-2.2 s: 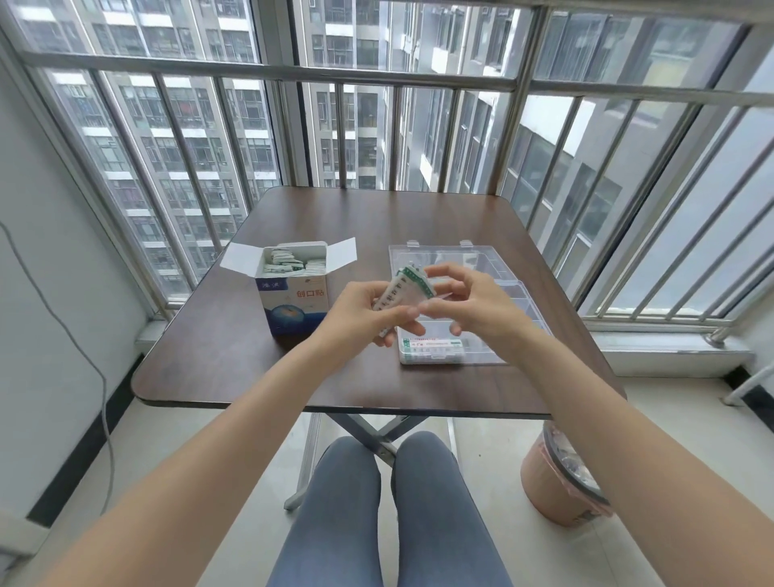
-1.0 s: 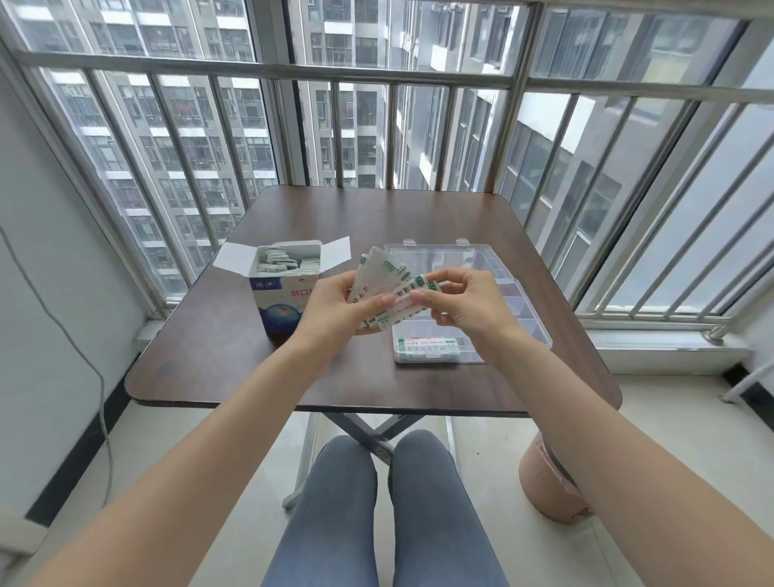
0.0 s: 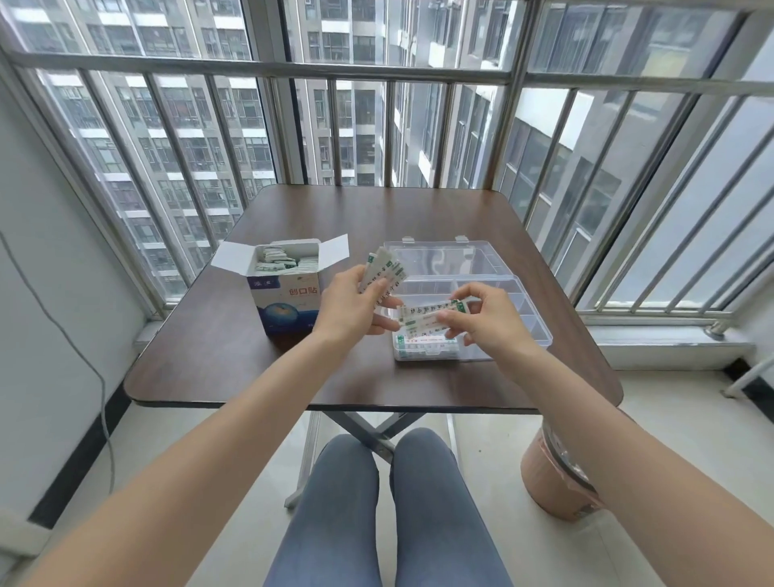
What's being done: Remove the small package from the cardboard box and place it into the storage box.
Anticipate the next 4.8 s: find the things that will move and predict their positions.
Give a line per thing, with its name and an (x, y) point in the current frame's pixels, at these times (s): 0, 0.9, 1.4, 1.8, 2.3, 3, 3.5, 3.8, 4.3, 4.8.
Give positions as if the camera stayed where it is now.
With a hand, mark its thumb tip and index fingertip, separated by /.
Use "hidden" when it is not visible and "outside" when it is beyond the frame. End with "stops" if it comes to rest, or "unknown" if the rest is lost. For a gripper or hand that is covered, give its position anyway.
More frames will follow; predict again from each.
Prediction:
bunch of white and green wrapped bandages: (382, 272) (374, 281) (387, 282) (403, 288) (392, 285) (394, 294) (398, 286) (401, 292) (407, 296) (415, 302)
white and green wrapped bandage: (432, 317) (418, 336) (418, 345) (426, 342) (426, 342) hidden hidden hidden hidden hidden
white and green wrapped bandage: hidden hidden hidden hidden (430, 317) (424, 340) (427, 343) (427, 343) hidden hidden
white and green wrapped bandage: hidden hidden hidden hidden hidden (414, 310) (422, 296) (439, 317) (422, 341) (428, 340)
left hand: (383, 275)/(389, 272) (369, 281)/(381, 285) (385, 288)/(394, 289) (404, 280)/(412, 293) (402, 301)/(391, 296) (391, 303)/(399, 301) (406, 297)/(403, 293) (427, 302)/(413, 298) (407, 297)/(415, 307) (417, 295)/(408, 303)
right hand: (436, 312)/(447, 306) (426, 318)/(429, 320) (421, 322)/(423, 323) (413, 293)/(422, 295) (443, 307)/(450, 307) (436, 330)/(440, 329) (448, 274)/(438, 300) (448, 315)/(443, 314) (434, 333)/(433, 332) (424, 280)/(420, 289)

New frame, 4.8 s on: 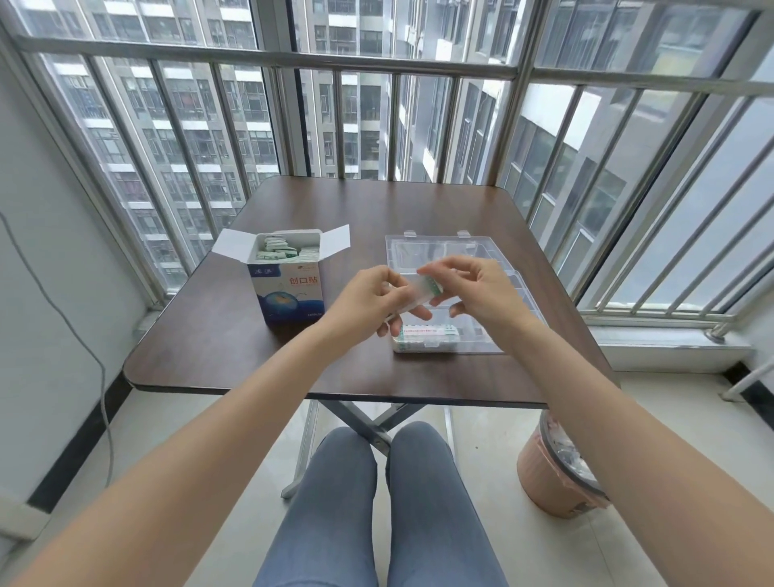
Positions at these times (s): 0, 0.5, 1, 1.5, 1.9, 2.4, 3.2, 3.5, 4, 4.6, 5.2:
bunch of white and green wrapped bandages: (415, 294) (423, 330) stops
bunch of white and green wrapped bandages: hidden hidden hidden hidden hidden (300, 252) (386, 246) (414, 252) (412, 260) (396, 250) (406, 263)
white and green wrapped bandage: hidden hidden hidden hidden hidden hidden hidden hidden (419, 271) (428, 289) (418, 314)
left hand: (417, 286)/(408, 294) (411, 312)/(418, 313) (407, 314)/(414, 310) (313, 261)/(307, 221) (285, 290)/(287, 228) (281, 293)/(283, 233) (380, 241)/(400, 252) (410, 263)/(423, 259) (410, 265)/(413, 261) (382, 262)/(393, 268) (393, 270)/(393, 282)
right hand: (425, 272)/(421, 281) (437, 324)/(446, 323) (440, 323)/(449, 313) (368, 242)/(362, 238) (310, 248)/(312, 245) (305, 231)/(310, 233) (409, 228)/(398, 216) (430, 249)/(431, 241) (431, 266)/(435, 260) (438, 278)/(436, 278) (428, 303)/(431, 296)

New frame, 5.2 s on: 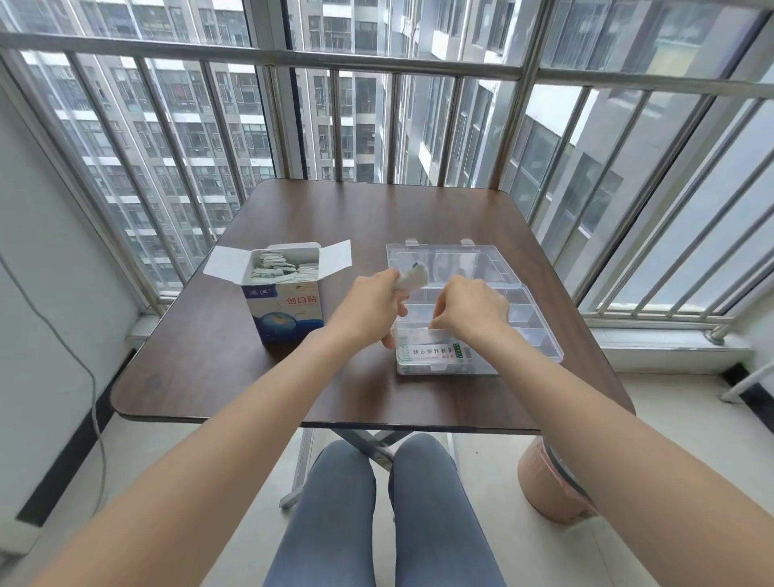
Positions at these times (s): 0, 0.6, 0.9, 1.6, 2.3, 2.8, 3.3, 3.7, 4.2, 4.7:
bunch of white and green wrapped bandages: (411, 280) (422, 285) (424, 283) (406, 249) (403, 272) (404, 272) (418, 280) (393, 264) (390, 264) (387, 272)
white and green wrapped bandage: hidden hidden hidden (426, 304) (422, 335) (422, 335) (429, 336) (429, 336) (429, 336) hidden
white and green wrapped bandage: hidden hidden hidden hidden hidden hidden hidden (428, 287) (428, 300) (421, 335)
left hand: (396, 287)/(397, 300) (403, 292)/(406, 304) (436, 295)/(436, 292) (391, 258)/(398, 266) (389, 279)/(397, 291) (390, 280)/(401, 288) (411, 271)/(423, 282) (401, 273)/(407, 280) (391, 271)/(395, 281) (385, 278)/(391, 292)
right hand: (433, 320)/(436, 312) (447, 291)/(444, 288) (439, 281)/(446, 278) (453, 298)/(452, 285) (437, 314)/(433, 324) (436, 316)/(451, 337) (428, 280)/(436, 281) (448, 270)/(469, 268) (442, 306)/(442, 291) (434, 315)/(423, 316)

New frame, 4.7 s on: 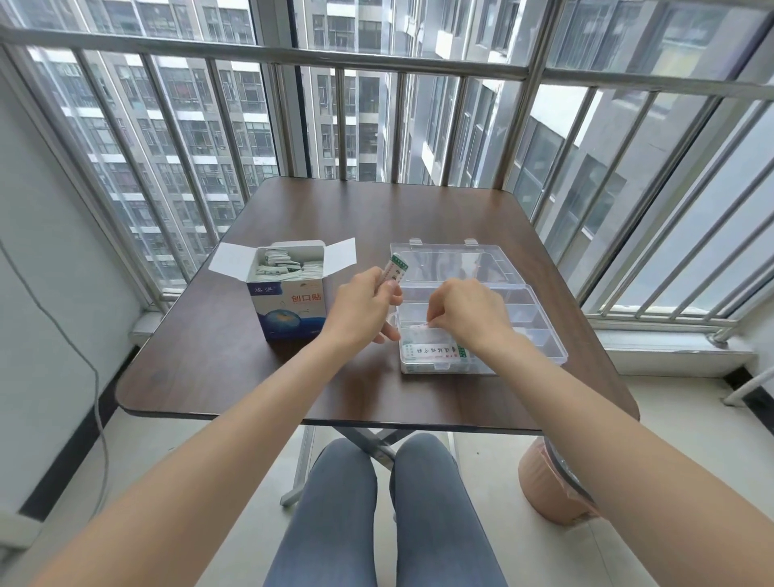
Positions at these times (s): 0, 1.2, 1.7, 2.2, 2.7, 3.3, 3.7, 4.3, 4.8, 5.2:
bunch of white and green wrapped bandages: (392, 271) (430, 325) (430, 329) stops
bunch of white and green wrapped bandages: hidden hidden hidden hidden hidden hidden (289, 265) (299, 237) (356, 221) (413, 264)
left hand: (389, 276)/(395, 290) (422, 312)/(428, 311) (406, 311)/(414, 312) (370, 261)/(373, 251) (282, 304)/(277, 245) (279, 312)/(261, 227) (280, 314)/(267, 233) (281, 310)/(270, 228) (365, 225)/(365, 218) (406, 280)/(410, 285)
right hand: (438, 315)/(426, 315) (445, 319)/(451, 309) (444, 317)/(450, 306) (417, 256)/(405, 254) (303, 247)/(302, 247) (272, 256)/(277, 249) (285, 249)/(287, 247) (308, 203)/(305, 210) (348, 208)/(358, 220) (419, 262)/(426, 249)

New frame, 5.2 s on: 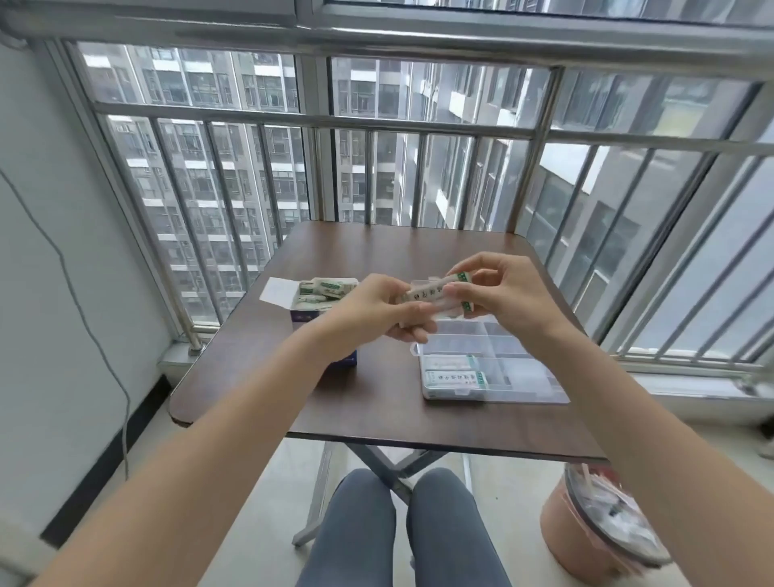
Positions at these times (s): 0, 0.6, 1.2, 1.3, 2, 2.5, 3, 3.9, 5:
bunch of white and green wrapped bandages: (438, 294) (448, 301) (448, 308) (448, 309) (422, 289) (423, 300) (432, 302) (441, 301) (441, 298)
white and green wrapped bandage: hidden hidden hidden hidden (464, 327) (444, 358) (446, 362) (449, 362) (452, 358)
left hand: (432, 308)/(435, 312) (439, 302)/(449, 303) (438, 312)/(447, 316) (438, 312)/(446, 316) (409, 298)/(419, 298) (409, 306)/(418, 310) (418, 307)/(422, 314) (428, 308)/(432, 314) (425, 298)/(428, 307)
right hand: (443, 292)/(448, 282) (461, 314)/(457, 300) (472, 313)/(468, 307) (473, 311)/(470, 309) (481, 331)/(480, 320) (461, 347)/(454, 346) (459, 347)/(448, 350) (457, 352)/(450, 348) (471, 317)/(474, 311)

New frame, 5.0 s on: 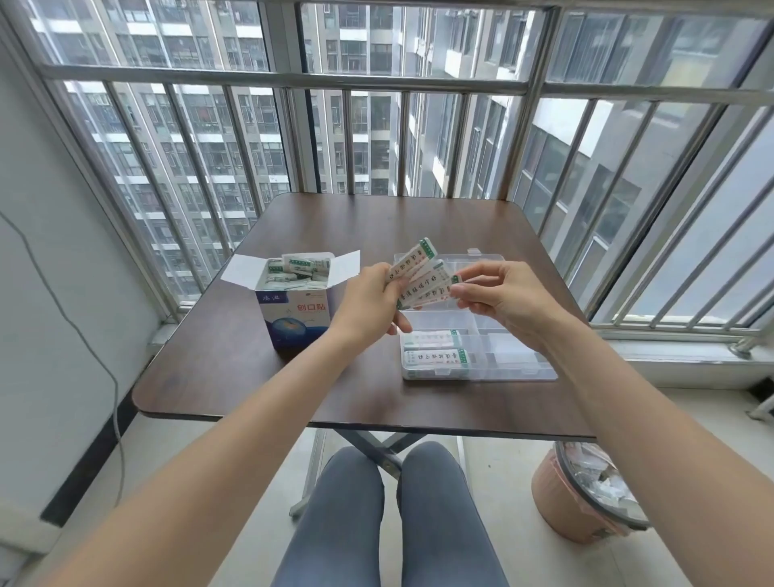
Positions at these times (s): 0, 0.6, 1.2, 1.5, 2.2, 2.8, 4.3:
bunch of white and green wrapped bandages: (418, 275) (412, 267) (408, 272) (417, 282) (399, 267) (421, 290) (432, 338)
white and green wrapped bandage: hidden hidden hidden (423, 298) (426, 337) (433, 341) hidden
left hand: (401, 275)/(406, 284) (390, 271)/(395, 284) (391, 275)/(399, 283) (407, 286)/(420, 288) (392, 276)/(399, 286) (416, 300)/(423, 300) (405, 322)/(422, 326)
right hand: (451, 294)/(454, 287) (444, 324)/(439, 321) (444, 326)/(436, 327) (436, 284)/(435, 273) (443, 326)/(439, 326) (437, 284)/(434, 273) (451, 322)/(455, 318)

